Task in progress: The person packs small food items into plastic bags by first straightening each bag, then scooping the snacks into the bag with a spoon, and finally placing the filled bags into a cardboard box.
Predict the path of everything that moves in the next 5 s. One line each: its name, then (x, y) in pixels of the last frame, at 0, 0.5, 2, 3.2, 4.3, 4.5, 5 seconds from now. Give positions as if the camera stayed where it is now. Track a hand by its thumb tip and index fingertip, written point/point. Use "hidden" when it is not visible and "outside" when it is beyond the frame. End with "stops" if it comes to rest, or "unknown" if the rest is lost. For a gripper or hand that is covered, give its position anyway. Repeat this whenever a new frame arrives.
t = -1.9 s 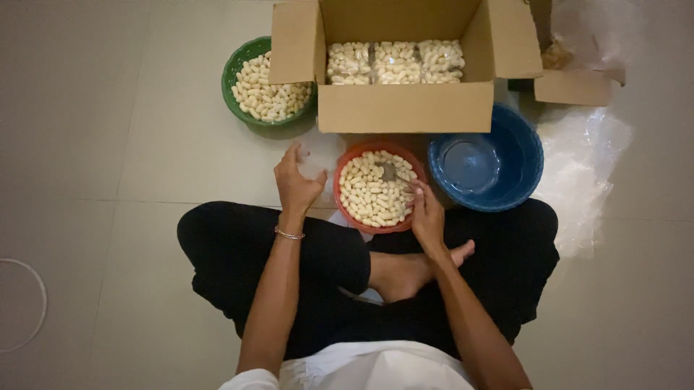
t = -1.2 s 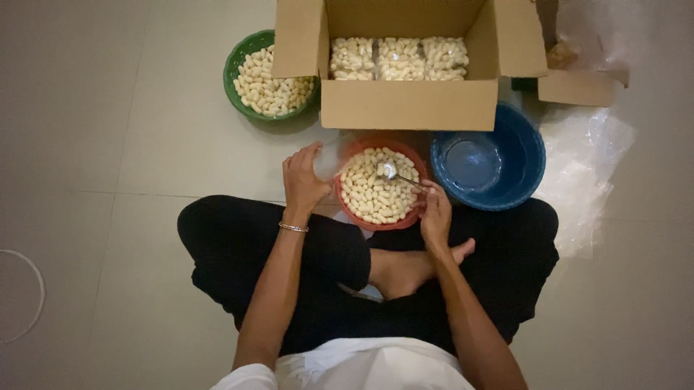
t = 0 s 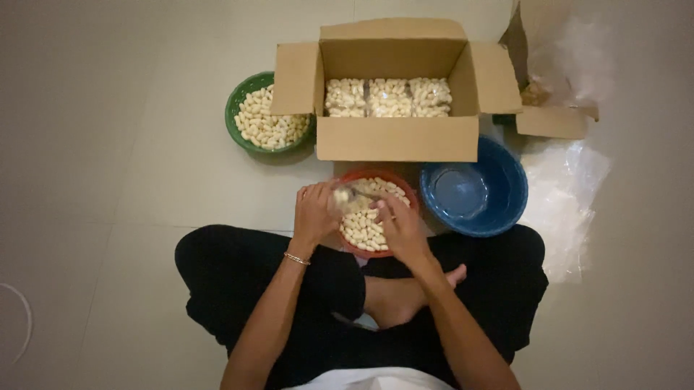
metal spoon: (367, 196) (375, 195) (397, 207) (395, 208) (377, 199) (426, 199) (405, 212)
clear plastic snack bag: (346, 199) (345, 195) (322, 181) (345, 199) (350, 201) stops
left hand: (340, 215)/(338, 184) (342, 205)/(330, 178) (327, 201)/(304, 168) (340, 225)/(332, 183) (346, 227)/(335, 195) stops
right hand: (383, 205)/(375, 196) (400, 210)/(389, 197) (422, 214)/(411, 208) (421, 213)/(410, 207) (397, 215)/(386, 202) (467, 216)/(453, 205) (417, 226)/(411, 216)

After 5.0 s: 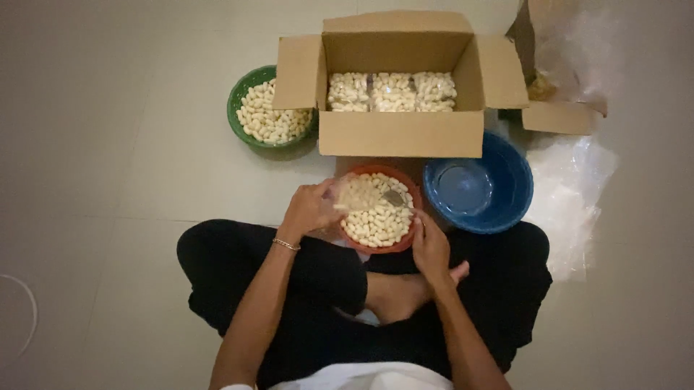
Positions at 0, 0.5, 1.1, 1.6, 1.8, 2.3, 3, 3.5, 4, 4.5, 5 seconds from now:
metal spoon: (407, 207) (404, 212) (407, 203) (407, 205) (406, 208) (406, 207) (434, 187) (427, 191) (410, 187) (435, 191) (410, 185)
clear plastic snack bag: (352, 194) (353, 195) (351, 191) (350, 189) (351, 190) (350, 189) (363, 190) (369, 189) (367, 191) (349, 173) (367, 183)
left hand: (344, 217)/(335, 185) (342, 217)/(335, 183) (342, 215)/(336, 180) (342, 213)/(335, 181) (342, 214)/(335, 180) (345, 214)/(334, 182) (346, 213)/(346, 173) (359, 209)/(356, 171) (359, 209)/(360, 171) (355, 191)/(339, 157) (368, 203)/(326, 160)
right hand: (418, 222)/(412, 211) (431, 221)/(419, 214) (437, 213)/(426, 204) (427, 212)/(418, 203) (431, 213)/(420, 206) (436, 215)/(424, 208) (477, 196)/(460, 188) (469, 195)/(454, 188) (442, 191)/(426, 186) (468, 193)/(448, 194) (389, 178)/(388, 172)

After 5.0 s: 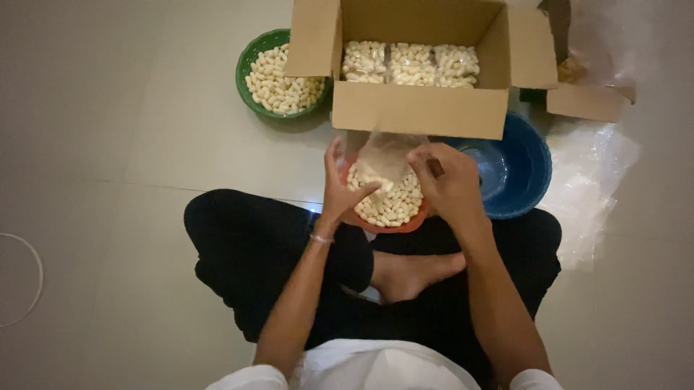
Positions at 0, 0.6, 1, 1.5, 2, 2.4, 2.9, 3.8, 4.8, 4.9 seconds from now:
metal spoon: (434, 166) (439, 166) (442, 166) (447, 167) (430, 196) (420, 183) (417, 198) (407, 187) (458, 172) (474, 169)
clear plastic snack bag: (384, 161) (396, 167) (391, 166) (383, 187) (327, 151) (335, 155) (333, 156) (345, 160) (356, 165) (359, 168)
left hand: (381, 183)/(339, 136) (387, 202)/(370, 158) (357, 186)/(363, 166) (337, 168)/(361, 167) (280, 129)/(301, 140) (291, 142)/(308, 145) (293, 139)/(309, 148) (307, 145)/(315, 151) (312, 153)/(319, 158) (316, 156)/(320, 159)
right hand: (411, 157)/(411, 151) (415, 194)/(409, 181) (431, 173)/(427, 174) (409, 208)/(406, 214) (439, 186)/(429, 171) (426, 178)/(419, 166) (444, 204)/(432, 199) (421, 199)/(414, 189) (499, 188)/(483, 180) (518, 184)/(500, 176)

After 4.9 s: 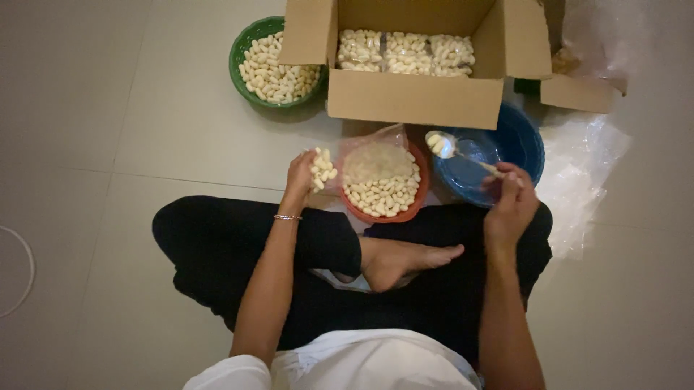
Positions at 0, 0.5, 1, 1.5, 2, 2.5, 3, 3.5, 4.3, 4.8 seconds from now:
metal spoon: (472, 160) (404, 162) (459, 181) (415, 187) (415, 181) (409, 178) (412, 178) (459, 163) (421, 163) (385, 179)
clear plastic snack bag: (357, 161) (371, 170) (338, 161) (350, 157) (345, 153) (337, 151) (338, 152) (354, 161) (367, 163) (366, 180)
left hand: (314, 149)/(317, 153) (328, 156)/(334, 161) (307, 152)/(325, 158) (302, 149)/(313, 150) (294, 142)/(305, 145) (290, 142)/(299, 147) (294, 143)/(302, 147) (308, 151)/(314, 155) (319, 155)/(328, 157) (325, 157)/(334, 160)
right hand: (515, 175)/(498, 167) (433, 174)/(421, 162) (500, 198)/(486, 190) (431, 201)/(423, 191) (436, 196)/(427, 188) (426, 190)/(417, 181) (441, 189)/(428, 181) (499, 179)/(482, 170) (458, 176)/(442, 168) (412, 189)/(399, 178)

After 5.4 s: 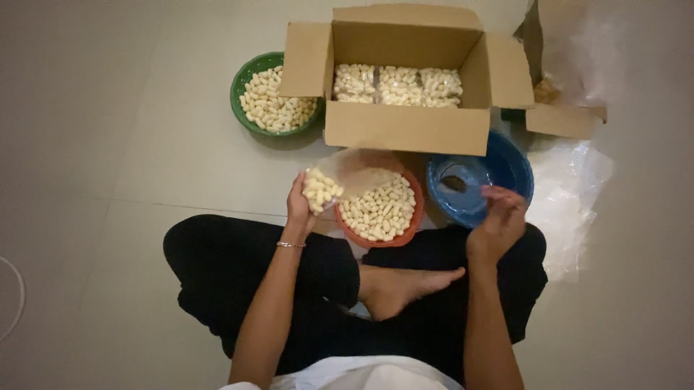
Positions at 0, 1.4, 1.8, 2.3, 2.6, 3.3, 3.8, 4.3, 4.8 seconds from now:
metal spoon: (477, 191) (414, 203) (427, 223) (403, 196) (394, 208) (404, 198) (406, 198) (406, 197) (402, 202)
clear plastic snack bag: (346, 181) (349, 200) (330, 169) (330, 171) (331, 170) (339, 173) stops
left hand: (300, 171)/(315, 171) (302, 174)/(308, 169) (295, 165)/(305, 168) (291, 163)/(294, 168) (291, 165)/(299, 168) stops
right hand: (510, 200)/(488, 202) (383, 208)/(392, 187) (444, 198)/(427, 202) (420, 212)/(413, 200) (417, 215)/(407, 207) (425, 207)/(412, 200) stops

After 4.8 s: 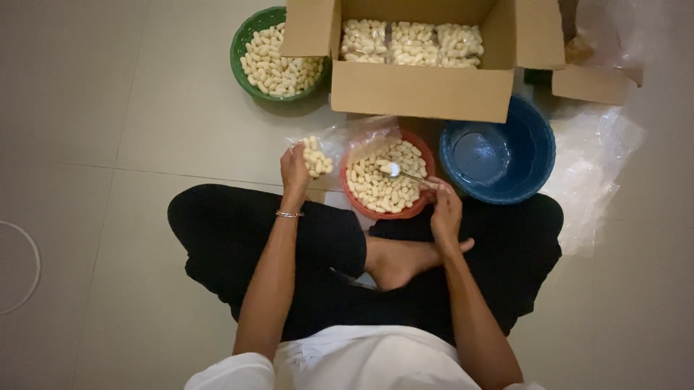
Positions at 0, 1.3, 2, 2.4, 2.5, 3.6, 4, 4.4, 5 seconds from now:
metal spoon: (412, 177) (412, 150) (414, 196) (430, 178) (438, 179) (409, 182) (410, 185) (439, 180) (477, 156)
clear plastic snack bag: (343, 147) (365, 157) (352, 147) (352, 145) (352, 146) (349, 144) (349, 145) (352, 146) (360, 150)
left hand: (301, 141)/(303, 144) (321, 146)/(328, 153) (308, 142)/(314, 147) (307, 143)/(313, 146) (306, 142)/(312, 145) (304, 142)/(311, 148) (305, 141)/(311, 147) (306, 141)/(311, 148) (314, 144)/(317, 151)
right hand: (439, 186)/(426, 177) (446, 158)/(432, 148) (441, 200)/(423, 206) (452, 195)/(442, 185) (462, 195)/(452, 185) (433, 189)/(423, 183) (440, 187)/(426, 183) (474, 188)/(461, 181) (528, 163)/(507, 157)

